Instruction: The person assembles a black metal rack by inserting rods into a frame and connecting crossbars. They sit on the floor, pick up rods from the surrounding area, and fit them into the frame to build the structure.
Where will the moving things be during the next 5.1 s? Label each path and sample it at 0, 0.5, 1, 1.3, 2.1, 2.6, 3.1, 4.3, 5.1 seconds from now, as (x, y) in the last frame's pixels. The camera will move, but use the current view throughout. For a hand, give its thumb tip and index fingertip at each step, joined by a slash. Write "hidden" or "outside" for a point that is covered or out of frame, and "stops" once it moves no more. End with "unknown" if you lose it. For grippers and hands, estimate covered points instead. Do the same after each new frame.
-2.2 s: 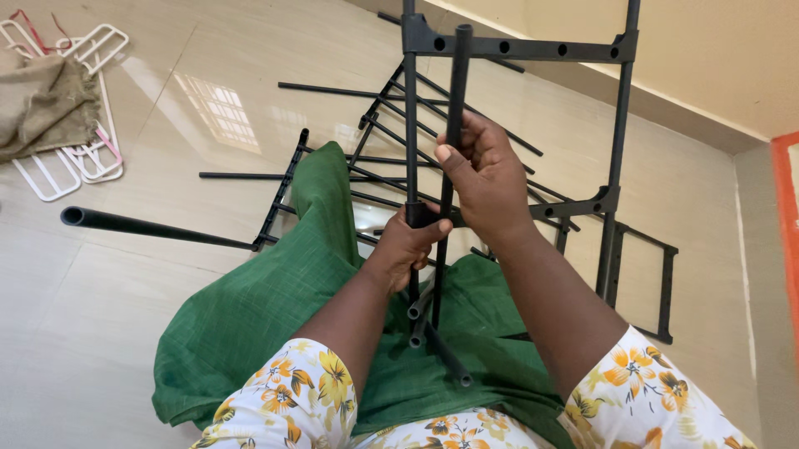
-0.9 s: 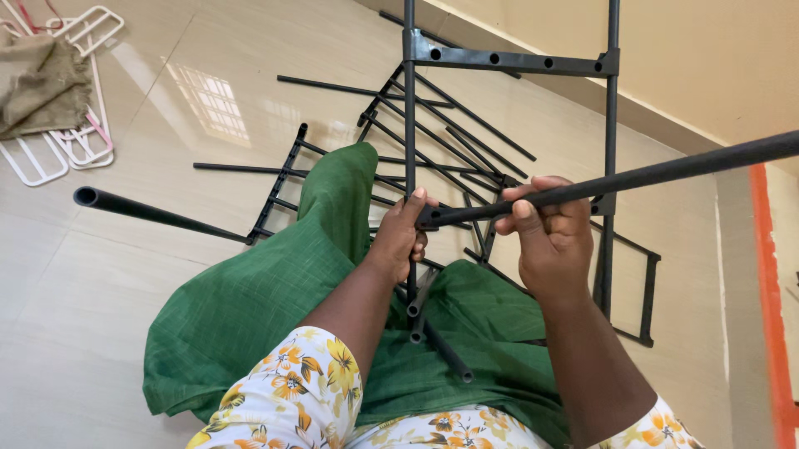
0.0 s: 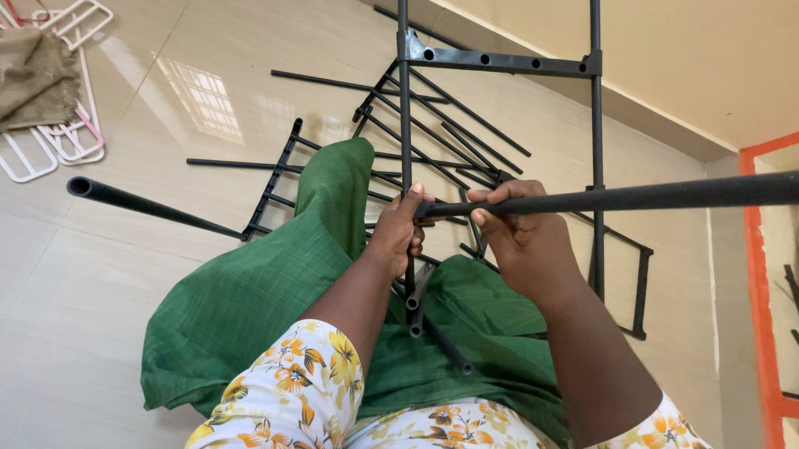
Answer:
black ladder-shaped rack frame: (502, 62) (495, 70) (493, 72) (491, 64) (498, 73) (514, 80) (506, 80) (562, 55) (557, 73)
black metal rod: (599, 200) (602, 215) (605, 183) (598, 185) (537, 86) (411, 52) (381, 53) (218, 127) (387, 37)
black metal rod: (419, 289) (419, 289) (419, 289) (419, 289) (432, 284) (434, 297) (462, 288) (551, 258) (543, 267)
left hand: (417, 185)/(429, 203) (418, 187)/(427, 204) (422, 191)/(429, 206) (419, 184)/(425, 199) (417, 195)/(410, 201) (409, 201)/(404, 208) (412, 206)/(408, 207) (432, 187)/(430, 185) (473, 247)/(462, 240)
right hand: (480, 215)/(494, 198) (469, 219)/(484, 205) (454, 216)/(466, 205) (449, 247)/(451, 233) (424, 291)/(427, 275) (430, 296)/(424, 271) (453, 273)/(455, 266) (504, 219)/(515, 208) (505, 225)/(508, 205)

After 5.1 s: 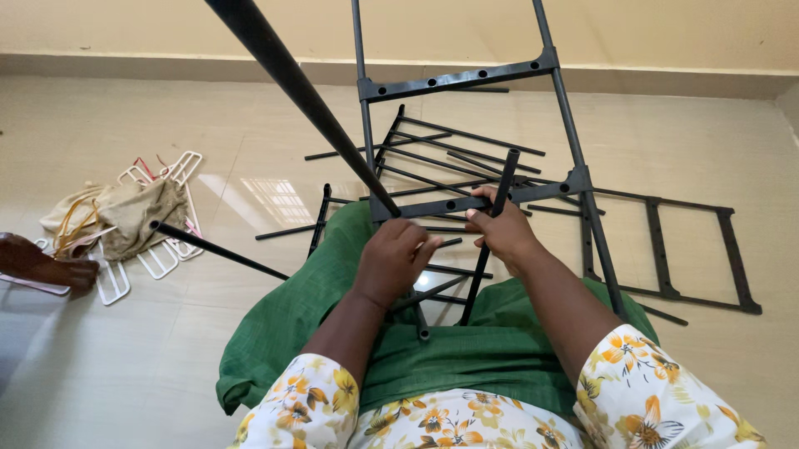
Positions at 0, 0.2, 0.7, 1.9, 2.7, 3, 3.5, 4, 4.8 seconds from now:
black ladder-shaped rack frame: (458, 80) (453, 75) (432, 77) (425, 76) (416, 84) (417, 84) (418, 84) (411, 103) (420, 94)
black metal rod: (318, 112) (293, 112) (316, 107) (322, 106) (337, 104) (337, 104) (339, 103) (353, 103) (364, 100)
black metal rod: (489, 237) (489, 238) (496, 223) (516, 88) (539, 62) (518, 63) (467, 78) (461, 83) (476, 76)
left hand: (433, 240)/(422, 237) (447, 222)/(446, 195) (450, 237)/(438, 191) (433, 222)/(424, 191) (416, 217)/(424, 210) (416, 216)/(424, 206) (418, 217)/(423, 208) (420, 223)/(421, 219) (426, 220)/(426, 217)
right hand: (469, 214)/(472, 196) (469, 218)/(470, 195) (481, 190)/(482, 198) (442, 217)/(441, 206) (471, 141)/(492, 89) (459, 133)/(478, 81) (423, 148)/(436, 109) (411, 170)/(435, 148) (482, 122)/(437, 143)

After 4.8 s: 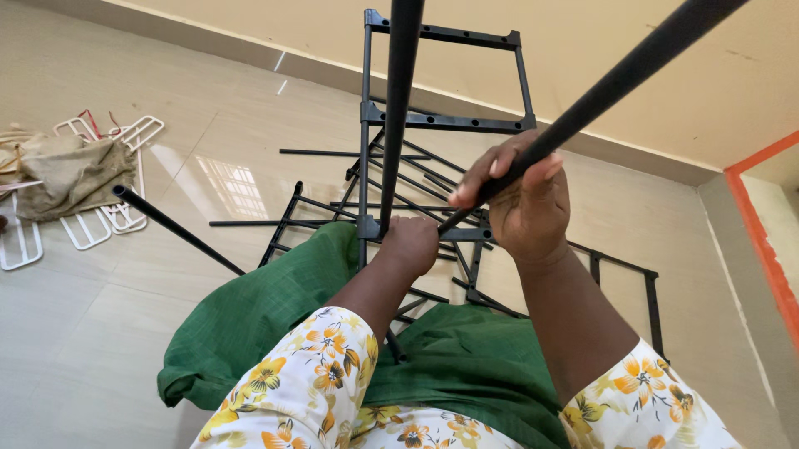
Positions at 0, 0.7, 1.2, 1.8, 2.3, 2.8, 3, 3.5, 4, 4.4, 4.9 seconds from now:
black ladder-shaped rack frame: (449, 123) (437, 124) (440, 119) (434, 112) (442, 113) (449, 117) (446, 119) (445, 118) (445, 117) (447, 112) (420, 125)
black metal rod: (396, 115) (411, 112) (404, 103) (378, 114) (387, 122) (386, 121) (383, 121) (367, 117) (377, 120) (382, 121) (362, 120)
black metal rod: (571, 121) (607, 115) (553, 102) (514, 115) (530, 124) (533, 126) (525, 126) (503, 124) (508, 126) (533, 127) (478, 118)
black metal rod: (412, 306) (412, 306) (412, 306) (408, 310) (434, 282) (452, 272) (451, 263) (460, 214) (468, 212) (480, 201) (610, 194)
left hand: (427, 241)/(427, 238) (427, 243)/(426, 244) (431, 240)/(425, 231) (431, 232)/(422, 228) (435, 238)/(426, 228) (450, 264)/(433, 218) (464, 269)/(429, 221) (452, 244)/(429, 223) (448, 240)/(431, 225) (456, 239)/(431, 221) (428, 242)/(418, 221)
right hand: (563, 161)/(503, 170) (505, 190)/(486, 187) (445, 256)/(445, 247) (410, 352)/(389, 334) (447, 283)/(445, 269) (469, 243)/(472, 230) (468, 228)/(469, 214) (481, 187)/(476, 171) (447, 256)/(454, 244) (441, 242)/(439, 239) (573, 214)/(584, 196)

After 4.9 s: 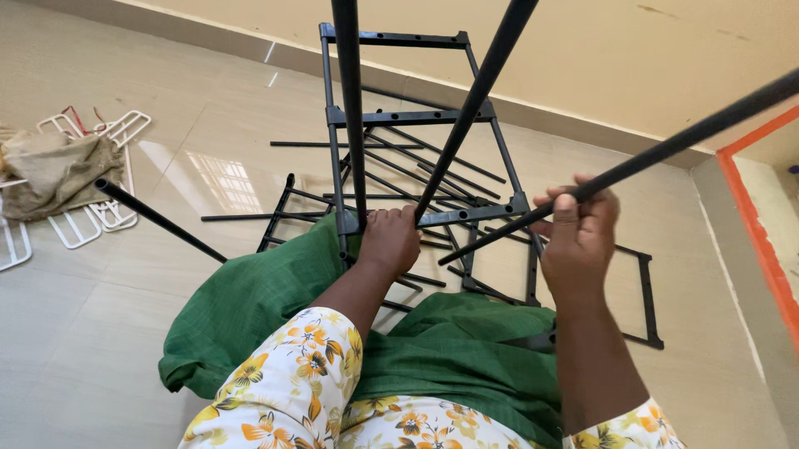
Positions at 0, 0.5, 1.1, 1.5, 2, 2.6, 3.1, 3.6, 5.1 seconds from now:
black ladder-shaped rack frame: (412, 117) (414, 113) (420, 115) (431, 113) (434, 118) (451, 125) (445, 120) (442, 125) (458, 139)
black metal rod: (353, 112) (359, 114) (373, 116) (379, 108) (359, 110) (351, 97) (329, 105) (341, 128) (360, 142)
black metal rod: (469, 110) (485, 109) (505, 113) (531, 112) (511, 118) (465, 108) (472, 111) (463, 129) (451, 152)
black metal rod: (599, 182) (619, 172) (615, 156) (581, 115) (624, 126) (580, 119) (611, 119) (589, 132) (530, 159)
left hand: (421, 234)/(411, 213) (414, 229)/(410, 213) (414, 230)/(416, 214) (416, 234)/(421, 219) (416, 237)/(420, 220) (430, 251)/(432, 244) (445, 263)/(466, 238) (463, 246)/(462, 235) (470, 246)/(473, 231)
right hand: (563, 203)/(574, 185) (633, 172)/(658, 150) (615, 151)/(641, 131) (486, 186)/(495, 181) (470, 236)/(477, 218) (476, 238)/(482, 230) (475, 241)/(481, 229) (475, 244)/(480, 226) (485, 324)/(474, 310)

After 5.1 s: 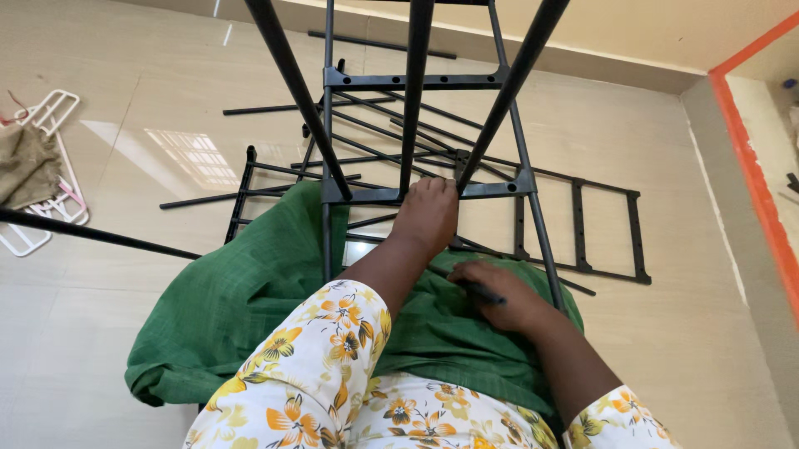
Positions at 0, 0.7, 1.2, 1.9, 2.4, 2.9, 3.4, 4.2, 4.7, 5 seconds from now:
black ladder-shaped rack frame: (419, 82) (421, 91) (421, 87) (435, 72) (432, 70) (432, 73) (432, 64) (429, 52) stops
black metal rod: (303, 100) (295, 87) (307, 91) (343, 90) (349, 92) (335, 96) (333, 89) (317, 62) (276, 43) (265, 41)
black metal rod: (413, 100) (401, 85) (420, 83) (484, 73) (503, 67) (484, 74) (484, 72) (468, 54) (458, 41) (432, 46)
black metal rod: (506, 97) (505, 82) (562, 74) (589, 84) (564, 88) (580, 86) (607, 75) (616, 42) (612, 42) (582, 49)
black metal rod: (467, 286) (446, 312) (446, 312) (446, 312) (446, 312) (446, 312) (446, 312) (442, 301) (487, 222) (482, 224)
left hand: (446, 207)/(448, 189) (448, 210)/(446, 201) (447, 212)/(449, 183) (442, 189)/(440, 189) (442, 190)/(438, 188) (436, 189)/(434, 188) (435, 187)/(433, 185) (431, 181)/(431, 179) (429, 182)/(427, 179) (430, 183)/(436, 190)
right hand: (467, 291)/(454, 277) (481, 156)/(493, 116) (515, 143)/(490, 140) (534, 136)/(513, 135) (574, 118)/(521, 137) (560, 113)/(533, 116) (480, 172)/(485, 158) (462, 314)/(436, 295) (505, 186)/(507, 169) (492, 192)/(497, 177)

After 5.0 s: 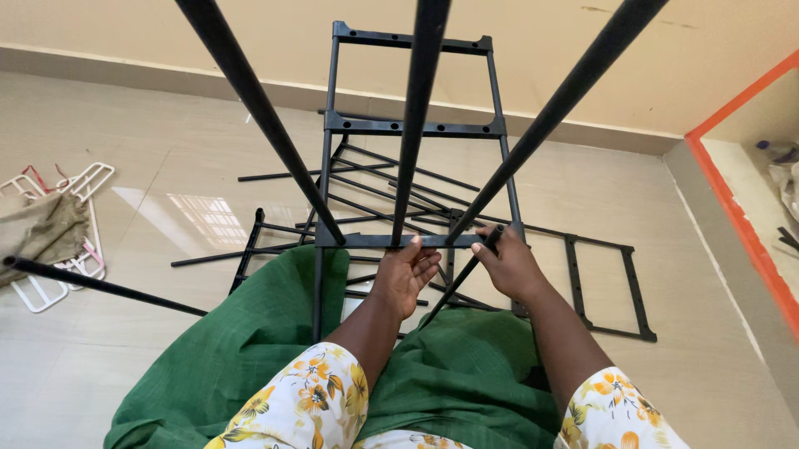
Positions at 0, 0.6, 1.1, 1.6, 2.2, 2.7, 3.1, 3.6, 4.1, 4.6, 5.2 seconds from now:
black ladder-shaped rack frame: (415, 128) (420, 113) (429, 128) (432, 138) (439, 142) (449, 147) (455, 145) (461, 128) (487, 181) (473, 178) (443, 128)
black metal rod: (271, 122) (199, 128) (245, 127) (249, 125) (252, 133) (263, 133) (265, 129) (214, 108) (303, 113) (337, 119) (288, 106)
black metal rod: (415, 122) (400, 130) (370, 126) (353, 125) (346, 132) (347, 134) (352, 131) (323, 119) (370, 125) (412, 132) (407, 118)
black metal rod: (543, 122) (607, 138) (498, 128) (459, 124) (440, 132) (436, 134) (449, 132) (457, 125) (443, 134) (500, 141) (521, 130)
black metal rod: (461, 277) (489, 246) (514, 239) (621, 187) (662, 233) (678, 234) (693, 224) (721, 247) (763, 194) (574, 148) (542, 135)
left hand: (417, 239)/(424, 246) (475, 265)/(474, 216) (492, 263)/(487, 237) (493, 254)/(490, 238) (502, 261)/(484, 245) (486, 259)/(487, 247) (492, 269)/(489, 255) (494, 275)/(493, 268) (501, 283)/(504, 274) (499, 286)/(499, 274) (456, 276)/(462, 262)
right hand: (475, 246)/(479, 232) (484, 247)/(481, 231) (552, 215)/(557, 213) (498, 238)/(501, 224) (704, 226)/(707, 202) (758, 241)/(766, 200) (723, 227)/(729, 180) outside (658, 220)/(652, 192) (528, 236)/(539, 230) (511, 224)/(517, 205)

